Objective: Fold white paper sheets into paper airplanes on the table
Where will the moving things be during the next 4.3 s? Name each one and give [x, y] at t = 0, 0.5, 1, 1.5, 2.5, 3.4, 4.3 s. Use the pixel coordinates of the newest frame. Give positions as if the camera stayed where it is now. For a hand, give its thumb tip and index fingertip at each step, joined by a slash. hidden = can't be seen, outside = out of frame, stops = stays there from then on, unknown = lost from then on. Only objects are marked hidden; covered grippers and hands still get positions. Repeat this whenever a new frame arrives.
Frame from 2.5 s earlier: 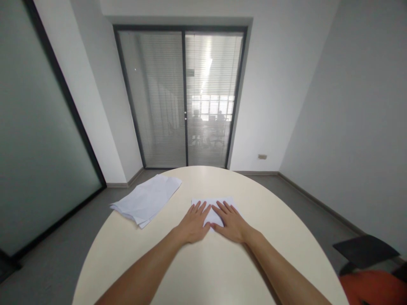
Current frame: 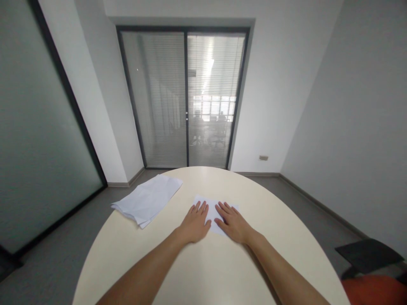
folded white paper sheet: [215, 217] [215, 217] [216, 217] [215, 216] [211, 213] [210, 207] [210, 205]
left hand: [211, 220]/[208, 206] [209, 221]/[211, 204] [211, 218]/[207, 205] [211, 219]/[210, 206] [204, 214]/[204, 203] [211, 220]/[214, 213] [205, 212]/[207, 214]
right hand: [215, 220]/[216, 206] [218, 217]/[215, 207] [222, 214]/[222, 204] [216, 219]/[215, 206] [215, 238]/[210, 213] [220, 231]/[214, 215] [228, 209]/[225, 203]

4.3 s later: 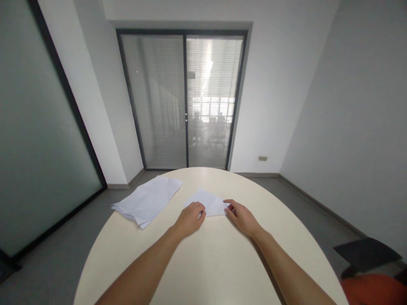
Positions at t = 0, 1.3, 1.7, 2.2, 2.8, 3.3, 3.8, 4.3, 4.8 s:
left hand: [204, 212]/[206, 214] [207, 217]/[213, 211] [213, 227]/[221, 223] [212, 228]/[221, 224] [212, 227]/[221, 227] [213, 229]/[222, 228] [213, 233]/[223, 225] [215, 233]/[223, 220] [214, 233]/[222, 220]
right hand: [227, 209]/[224, 203] [211, 224]/[214, 207] [219, 216]/[223, 204] [221, 217]/[226, 203] [227, 211]/[229, 202] [230, 208]/[229, 205] [223, 213]/[222, 205] [222, 218]/[223, 205] [221, 219]/[222, 206]

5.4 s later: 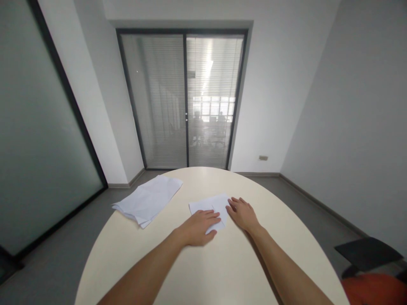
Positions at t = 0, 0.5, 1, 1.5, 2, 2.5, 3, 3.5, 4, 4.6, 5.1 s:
left hand: [216, 234]/[223, 221] [215, 233]/[222, 220] [214, 229]/[217, 214] [215, 236]/[219, 219] [214, 232]/[217, 217] [214, 229]/[216, 215] [213, 231]/[217, 218] [212, 229]/[217, 222] [215, 230]/[216, 216] [204, 212]/[205, 205] [201, 214]/[205, 206]
right hand: [228, 207]/[227, 202] [224, 212]/[222, 207] [220, 218]/[218, 206] [225, 212]/[224, 205] [217, 224]/[217, 207] [216, 227]/[213, 210] [224, 219]/[216, 208] [216, 233]/[213, 211] [218, 227]/[215, 210] [220, 217]/[215, 214] [217, 223]/[213, 210]

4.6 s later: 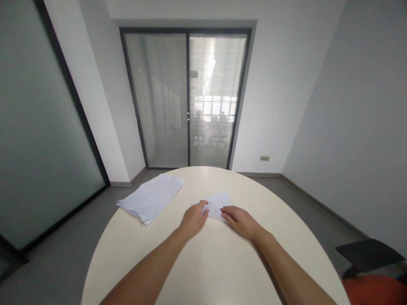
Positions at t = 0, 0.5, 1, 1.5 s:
left hand: [207, 210]/[208, 204] [204, 212]/[208, 204] [211, 217]/[211, 208] [215, 222]/[211, 206]
right hand: [223, 215]/[218, 212] [220, 221]/[216, 209] [220, 224]/[214, 219] [220, 227]/[214, 221]

